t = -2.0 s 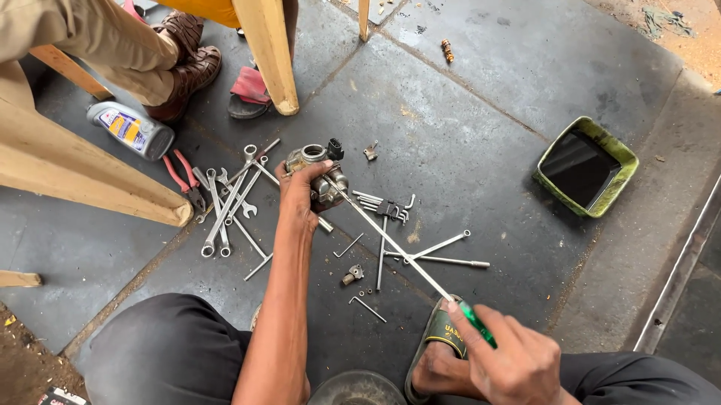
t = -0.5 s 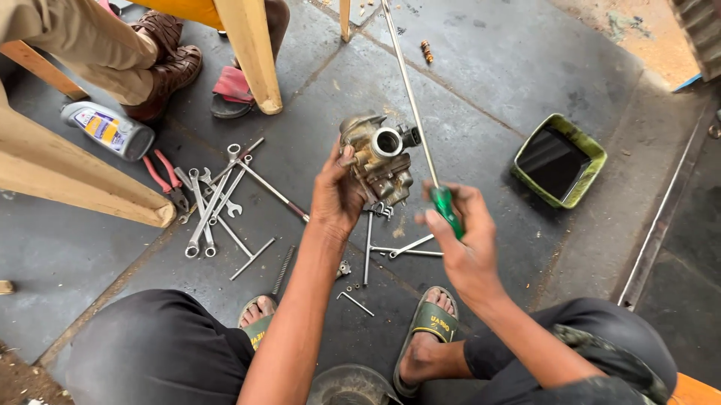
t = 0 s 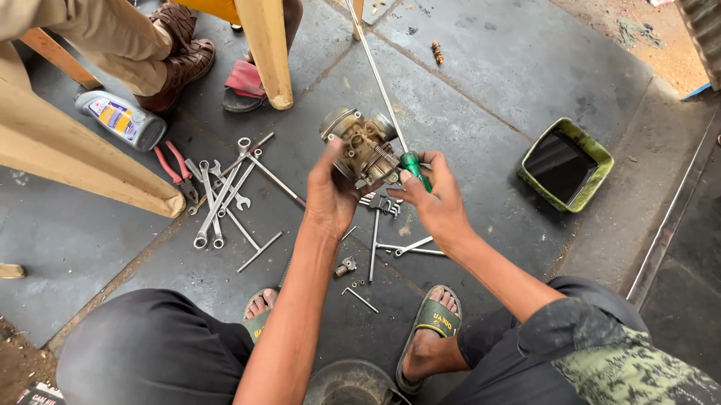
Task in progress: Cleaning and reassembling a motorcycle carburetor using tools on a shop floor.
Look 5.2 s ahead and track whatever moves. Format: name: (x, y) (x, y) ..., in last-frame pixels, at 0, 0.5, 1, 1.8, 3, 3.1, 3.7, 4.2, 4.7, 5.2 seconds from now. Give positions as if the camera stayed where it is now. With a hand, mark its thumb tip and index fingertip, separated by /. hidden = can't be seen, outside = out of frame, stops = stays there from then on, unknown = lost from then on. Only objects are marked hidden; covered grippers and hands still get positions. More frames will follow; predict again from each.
metal motorcycle carburetor: (363, 151) (365, 160) (379, 161) (331, 152) (302, 148) (301, 147) (310, 135) (310, 133) (311, 134) (313, 139)
long green-handled screwdriver: (391, 113) (384, 123) (398, 121) (408, 156) (427, 230) (430, 227) (429, 225) (433, 222) (433, 226) (433, 229)
left hand: (332, 143)/(351, 138) (321, 151)/(352, 142) (340, 153)/(377, 147) (314, 157)/(329, 139) (281, 149)/(296, 134) (281, 148)/(294, 134) (287, 141)/(307, 132) (302, 140)/(308, 130) (301, 135)/(315, 126) (294, 134)/(317, 131)
right hand: (403, 174)/(407, 164) (396, 190)/(395, 175) (415, 183)/(410, 174) (456, 218)/(455, 194) (487, 285)/(474, 247) (488, 284)/(475, 247) (487, 283)/(472, 240) (494, 280)/(476, 236) (491, 284)/(473, 240) (494, 285)/(476, 244)

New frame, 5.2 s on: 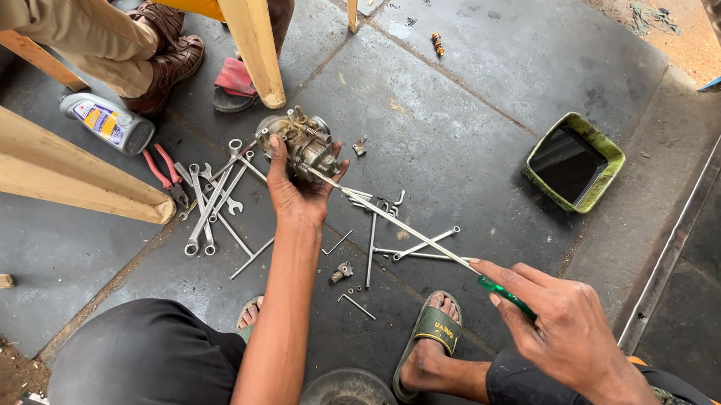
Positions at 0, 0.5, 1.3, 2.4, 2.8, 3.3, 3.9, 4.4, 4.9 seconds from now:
metal motorcycle carburetor: (299, 144) (297, 145) (289, 148) (285, 150) (288, 151) (283, 147) stops
long green-handled screwdriver: (426, 241) (422, 245) (402, 248) (403, 242) (406, 248) (406, 246) (398, 244) (395, 245) (432, 225)
left hand: (277, 139)/(303, 134) (288, 143)/(299, 133) (291, 141)/(292, 137) (292, 141)/(271, 138) (295, 144)/(265, 142) (291, 142)/(269, 135) (283, 139)/(266, 136) (283, 139)/(249, 143) (288, 138)/(268, 136)
right hand: (490, 302)/(471, 258) (482, 306)/(468, 258) (469, 314)/(455, 279) (457, 304)/(461, 269) (457, 305)/(456, 275) (468, 292)/(448, 286) (459, 306)/(451, 276) (454, 307)/(446, 276) (494, 260)/(482, 253)

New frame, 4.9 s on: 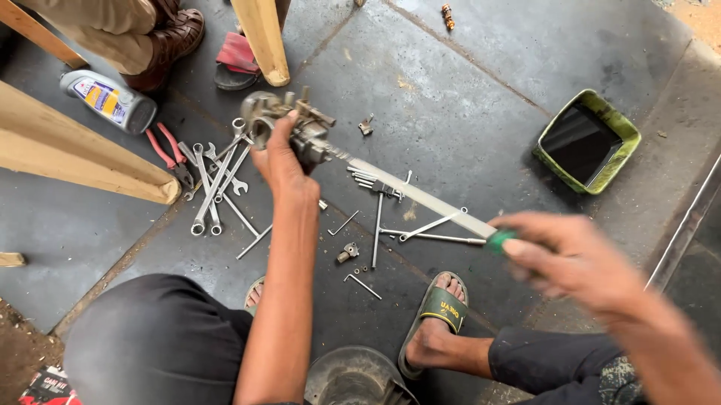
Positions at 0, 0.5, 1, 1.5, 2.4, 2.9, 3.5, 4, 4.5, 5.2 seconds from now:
metal motorcycle carburetor: (286, 127) (374, 136) (399, 125) (352, 136) (326, 136) (322, 135) (311, 130) (318, 128) (396, 136) (366, 130)
long green-handled screwdriver: (439, 207) (408, 67) (455, 68) (415, 78) (500, 197) (508, 189) (460, 210) (600, 185) (441, 83) (400, 73)
left hand: (293, 116)/(273, 115) (369, 120)/(358, 125) (354, 127)/(356, 134) (305, 123)/(354, 108) (288, 117)/(320, 110) (284, 115)/(315, 112) (279, 103)/(309, 105) (263, 106)/(319, 103) (350, 120)/(381, 111) (338, 134)/(376, 124)
right hand: (503, 243)/(490, 236) (397, 161)/(429, 118) (411, 142)/(437, 123) (409, 143)/(424, 140) (566, 254)/(553, 211) (572, 235)/(571, 199) (521, 247)/(506, 249) (554, 213)/(581, 208) (422, 164)/(429, 118) (381, 130)/(387, 117)

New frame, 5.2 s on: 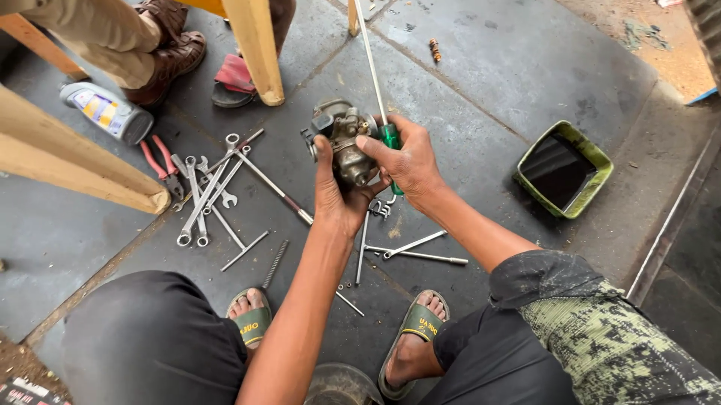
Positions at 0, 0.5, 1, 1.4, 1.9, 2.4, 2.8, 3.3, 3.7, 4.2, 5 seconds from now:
metal motorcycle carburetor: (346, 142) (324, 135) (270, 111) (271, 113) (271, 119) (274, 119) (279, 121) (280, 124) (279, 125) (281, 126) (289, 127)
long green-handled screwdriver: (377, 90) (329, 79) (357, 176) (384, 206) (393, 201) (405, 203) (403, 201) (400, 200) (398, 208) (391, 216) (403, 224)
left hand: (319, 144)/(357, 136) (322, 131)/(336, 126) (250, 104)/(290, 105) (254, 104)/(290, 107) (265, 108)/(289, 115) (268, 106)/(293, 115) (272, 109)/(293, 117) (272, 109)/(293, 119) (276, 108)/(295, 121) (288, 109)/(302, 125) (292, 112)/(308, 130)
right hand: (359, 141)/(366, 130) (342, 148)/(350, 110) (401, 229)/(405, 234) (417, 262)/(417, 234) (451, 259)/(440, 214) (459, 256)/(459, 225) (454, 254)/(454, 226) (453, 254)/(453, 226) (451, 263)/(454, 238) (442, 280)/(437, 247) (451, 270)/(436, 256)

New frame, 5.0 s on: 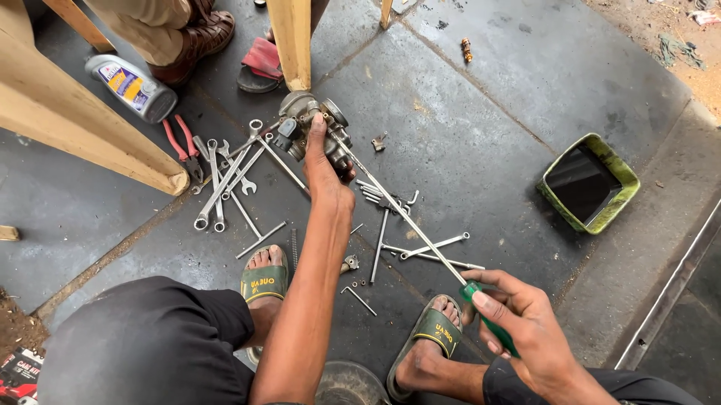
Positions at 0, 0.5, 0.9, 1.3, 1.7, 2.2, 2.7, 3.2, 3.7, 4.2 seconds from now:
long green-handled screwdriver: (428, 242) (427, 242) (426, 240) (427, 238) (423, 238) (414, 240) (417, 241) (415, 239) (432, 241) (420, 236)
left hand: (319, 115)/(333, 134) (318, 113)/(331, 130) (316, 115)/(322, 123) (309, 114)/(317, 123) (317, 112)/(325, 130) (322, 119)/(327, 131) (319, 116)/(323, 131) (323, 115)/(331, 133) stops
right hand: (478, 296)/(461, 278) (476, 308)/(469, 277) (473, 317)/(478, 275) (492, 313)/(475, 290) (473, 310)/(471, 280) (460, 316)/(459, 283) (476, 302)/(460, 275) (475, 301)/(450, 287) (484, 307)/(488, 285) (471, 315)/(468, 279)

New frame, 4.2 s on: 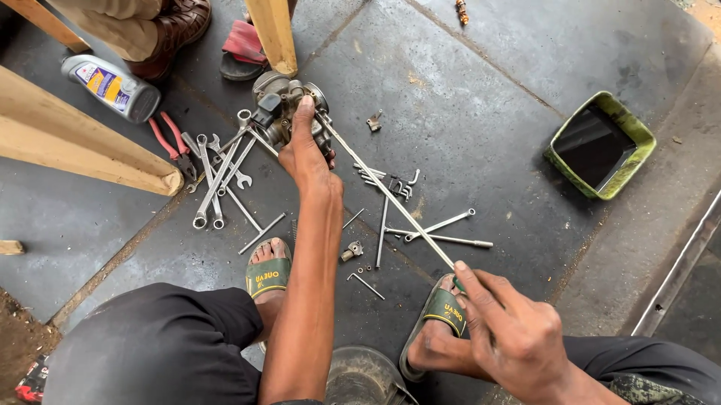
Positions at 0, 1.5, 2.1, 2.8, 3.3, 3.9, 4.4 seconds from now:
metal motorcycle carburetor: (291, 114) (329, 96) (410, 91) (368, 126) (310, 120) (302, 121) (300, 121)
long green-handled screwdriver: (411, 220) (536, 113) (447, 43) (405, 87) (440, 209) (443, 220) (445, 216)
left hand: (309, 101)/(318, 117) (314, 108)/(337, 108) (355, 122)/(387, 104) (325, 123)/(365, 100) (264, 114)/(313, 100) (251, 118)/(308, 106) (250, 116)/(302, 104)
right hand: (468, 299)/(463, 262) (579, 209)/(574, 166) (405, 153)/(452, 80) (427, 164)/(442, 112) (506, 272)/(502, 236) (510, 281)/(500, 246) (512, 275)/(504, 241)

